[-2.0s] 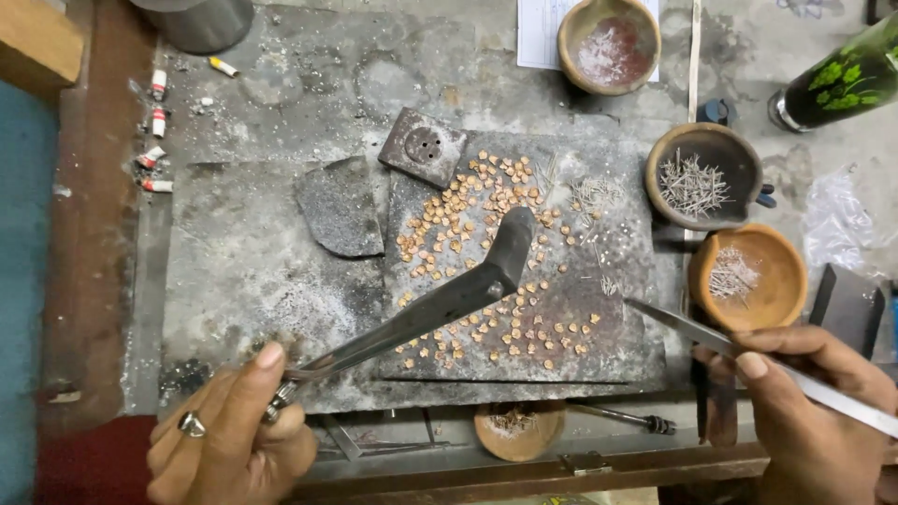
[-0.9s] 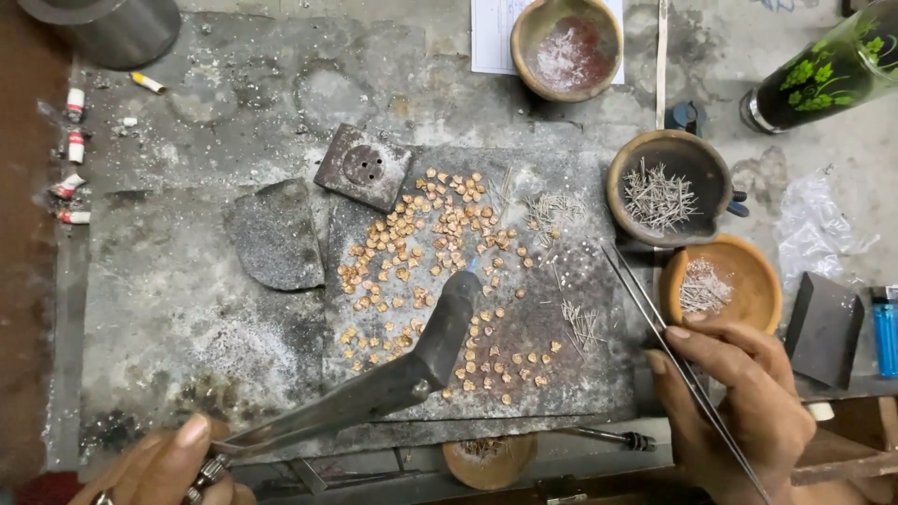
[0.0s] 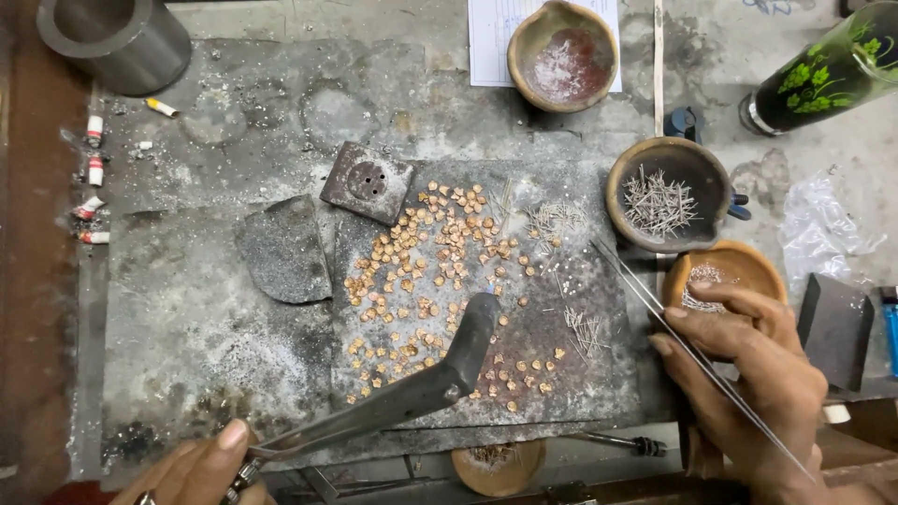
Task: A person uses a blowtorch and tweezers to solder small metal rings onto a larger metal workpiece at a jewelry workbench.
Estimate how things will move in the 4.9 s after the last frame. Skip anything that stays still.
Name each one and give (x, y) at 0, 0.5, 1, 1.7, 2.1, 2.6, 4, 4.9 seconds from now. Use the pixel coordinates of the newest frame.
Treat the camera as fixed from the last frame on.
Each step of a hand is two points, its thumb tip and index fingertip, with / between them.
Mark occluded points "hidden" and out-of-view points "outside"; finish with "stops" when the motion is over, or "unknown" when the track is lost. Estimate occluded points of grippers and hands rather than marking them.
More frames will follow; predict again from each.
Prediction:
metal blowtorch: (379, 408) (385, 406) (394, 406) (397, 406) (399, 407) (399, 410) (416, 404) (419, 398)
long steel tweezers: (702, 362) (669, 392) (671, 379) (666, 404) (677, 401) (664, 408) (685, 310) (663, 251)
left hand: (275, 475)/(233, 425) (250, 454)/(240, 422) (264, 453)/(241, 418) (252, 455)/(239, 418) (238, 455)/(243, 425) (232, 450)/(246, 421) (260, 452)/(252, 427) (277, 470)/(263, 422)
right hand: (664, 339)/(679, 318) (628, 381)/(638, 352) (626, 362)/(641, 342) (646, 405)/(654, 376) (652, 399)/(661, 370) (637, 408)/(645, 380) (640, 311)/(650, 311) (622, 244)/(650, 260)

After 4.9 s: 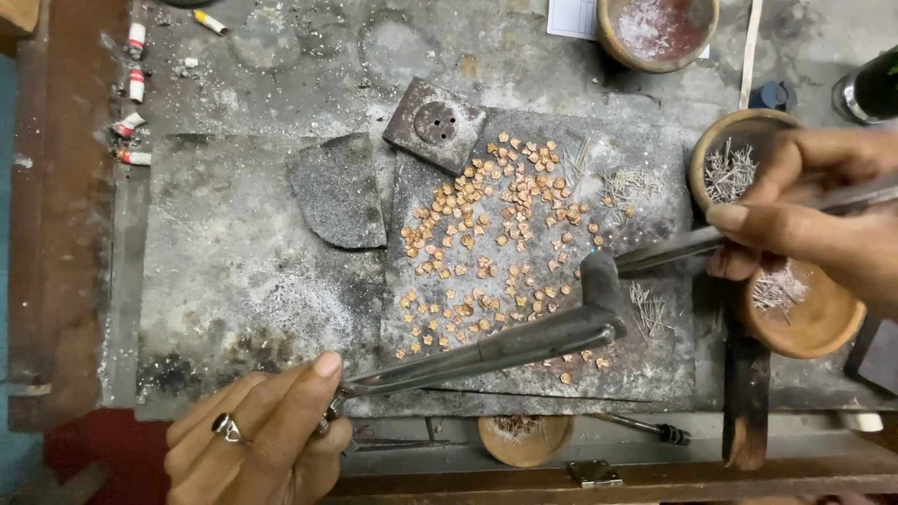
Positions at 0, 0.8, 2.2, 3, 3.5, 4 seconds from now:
metal blowtorch: (491, 353) (497, 318) (502, 315) (469, 363) (457, 359) (465, 355)
long steel tweezers: (765, 224) (750, 358) (730, 350) (718, 401) (696, 407) (695, 391)
left hand: (338, 412)/(328, 361) (371, 387)/(367, 334) (385, 371)/(385, 329) (294, 380)/(310, 357) (286, 376)/(312, 359) (306, 370)/(329, 358)
right hand: (716, 213)/(745, 234) (726, 332)/(738, 336) (703, 319)/(724, 328) (706, 396)/(732, 400) (683, 403)/(704, 402) (691, 393)/(713, 396)

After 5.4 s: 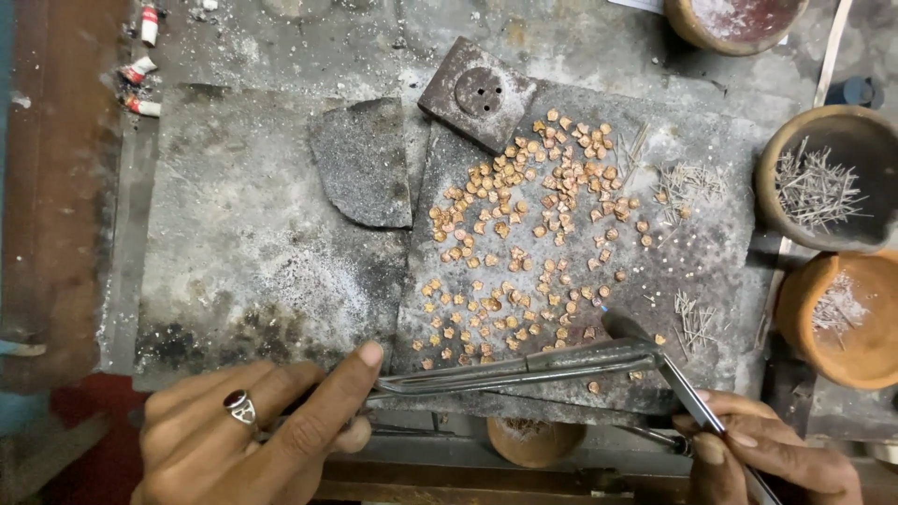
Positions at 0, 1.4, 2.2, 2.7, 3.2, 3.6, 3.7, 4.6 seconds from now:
metal blowtorch: (522, 372) (502, 350) (484, 334) (518, 349) (537, 358) (548, 346) (557, 345) (554, 338)
long steel tweezers: (718, 432) (715, 427) (696, 498) (778, 444) (753, 447) (803, 436) (803, 416) (790, 398)
left hand: (366, 375)/(374, 350) (260, 375)/(319, 342) (284, 374)/(295, 341) (335, 369)/(350, 337) (367, 373)/(381, 341) (364, 354)/(401, 338) (398, 361)/(409, 339) (413, 374)/(417, 330)
right hand: (755, 486)/(737, 431) (725, 460)/(719, 431) outside (796, 467)/(793, 461) (800, 478)/(756, 470) (805, 449)/(847, 432) (779, 417)/(803, 402) (764, 379)/(786, 373)

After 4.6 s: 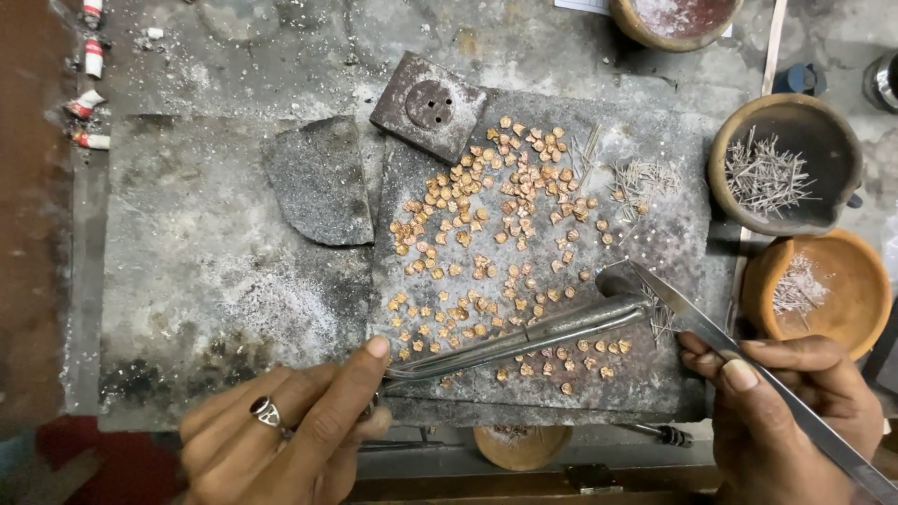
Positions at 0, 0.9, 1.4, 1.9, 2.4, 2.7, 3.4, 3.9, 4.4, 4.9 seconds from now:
metal blowtorch: (519, 342) (518, 351) (510, 353) (467, 372) (470, 410) (477, 412) (482, 409) stops
long steel tweezers: (761, 380) (759, 383) (756, 384) (731, 429) (719, 422) (716, 421) stops
left hand: (381, 390)/(382, 345) (373, 395)/(372, 354) (370, 411)/(366, 359) (235, 410)/(280, 375) (305, 437)/(303, 396) (323, 433)/(323, 397) (324, 423)/(328, 394) (328, 425)/(327, 391) (329, 416)/(331, 392) (309, 419)/(317, 387)
right hand: (735, 364)/(755, 356) (732, 367)/(753, 360) (729, 369)/(752, 359) (724, 439)/(744, 425) (712, 431)/(726, 419) (711, 434)/(727, 418) (704, 436)/(725, 421) (702, 436)/(721, 420) stops

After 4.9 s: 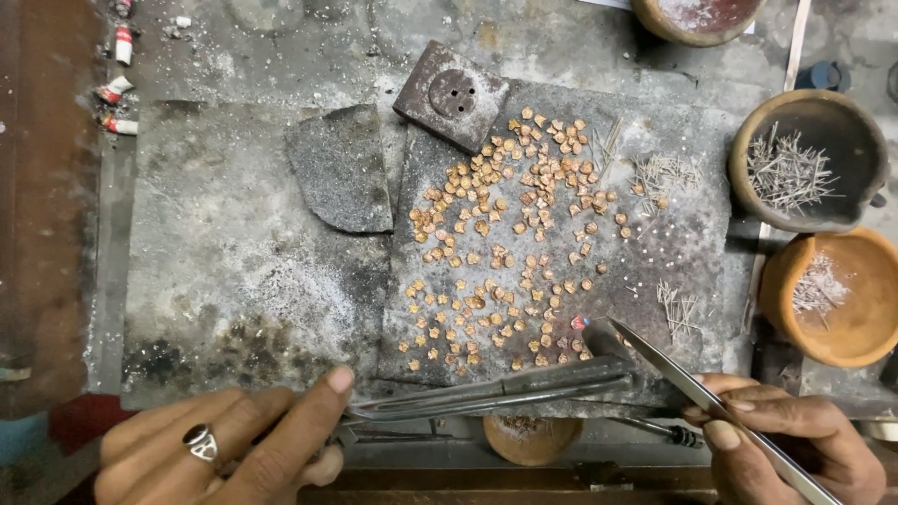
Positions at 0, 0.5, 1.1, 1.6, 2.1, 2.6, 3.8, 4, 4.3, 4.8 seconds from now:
metal blowtorch: (498, 390) (429, 360) (466, 365) (480, 373) (514, 366) (553, 340) (558, 343) (560, 342) (559, 340) (505, 335)
long steel tweezers: (728, 415) (742, 485) (828, 415) (819, 403) (817, 415) (769, 403) (765, 395) (763, 394) (762, 395) (763, 412)
left hand: (329, 400)/(339, 368) (276, 500)/(249, 352) (293, 442)/(293, 342) (303, 423)/(306, 347) (353, 388)/(355, 350) (406, 358)/(413, 331) (417, 366)/(422, 334) (415, 369)/(422, 335) (414, 368)/(426, 333) (324, 362)/(352, 344)
right hand: (717, 430)/(736, 412) outside/(761, 482) (831, 420)/(837, 406) (816, 401)/(822, 390) (812, 402)/(841, 408) (768, 391)/(790, 400) (751, 372)/(767, 385) (752, 374)/(768, 384) (748, 374)/(770, 384) (754, 403)/(782, 413)

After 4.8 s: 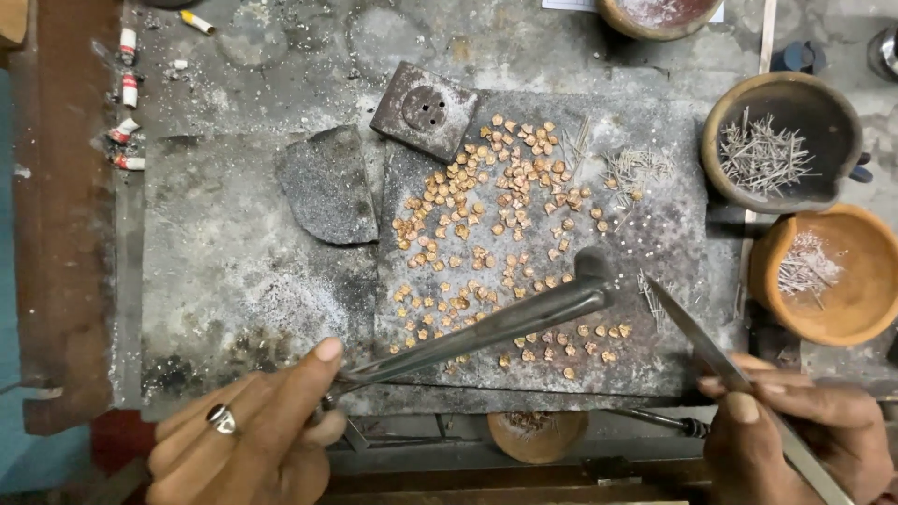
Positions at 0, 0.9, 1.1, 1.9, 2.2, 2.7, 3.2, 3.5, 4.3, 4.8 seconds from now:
metal blowtorch: (480, 334) (501, 408) (504, 403) (513, 401) (515, 400) (512, 397) (487, 380) (471, 371) (499, 370) (517, 356)
long steel tweezers: (751, 397) (749, 408) (724, 401) (726, 410) (725, 410) (725, 408) (729, 412) (746, 431) (812, 402) (806, 395)
left hand: (312, 369)/(333, 350) (352, 426)/(359, 388) (362, 422)/(365, 385) (371, 419)/(371, 384) (374, 418)/(376, 383) (375, 416)/(375, 380) (310, 392)/(327, 363) (297, 405)/(307, 360) (344, 385)/(347, 359) (358, 374)/(376, 352)
right hand: (741, 389)/(769, 397) (734, 409)/(753, 407) (710, 407)/(731, 400) (719, 413)/(726, 407) (719, 414)/(724, 406) (719, 410)/(723, 406) (718, 409)/(724, 404) (749, 460)/(754, 428) (808, 404)/(815, 392) (799, 378)/(817, 389)

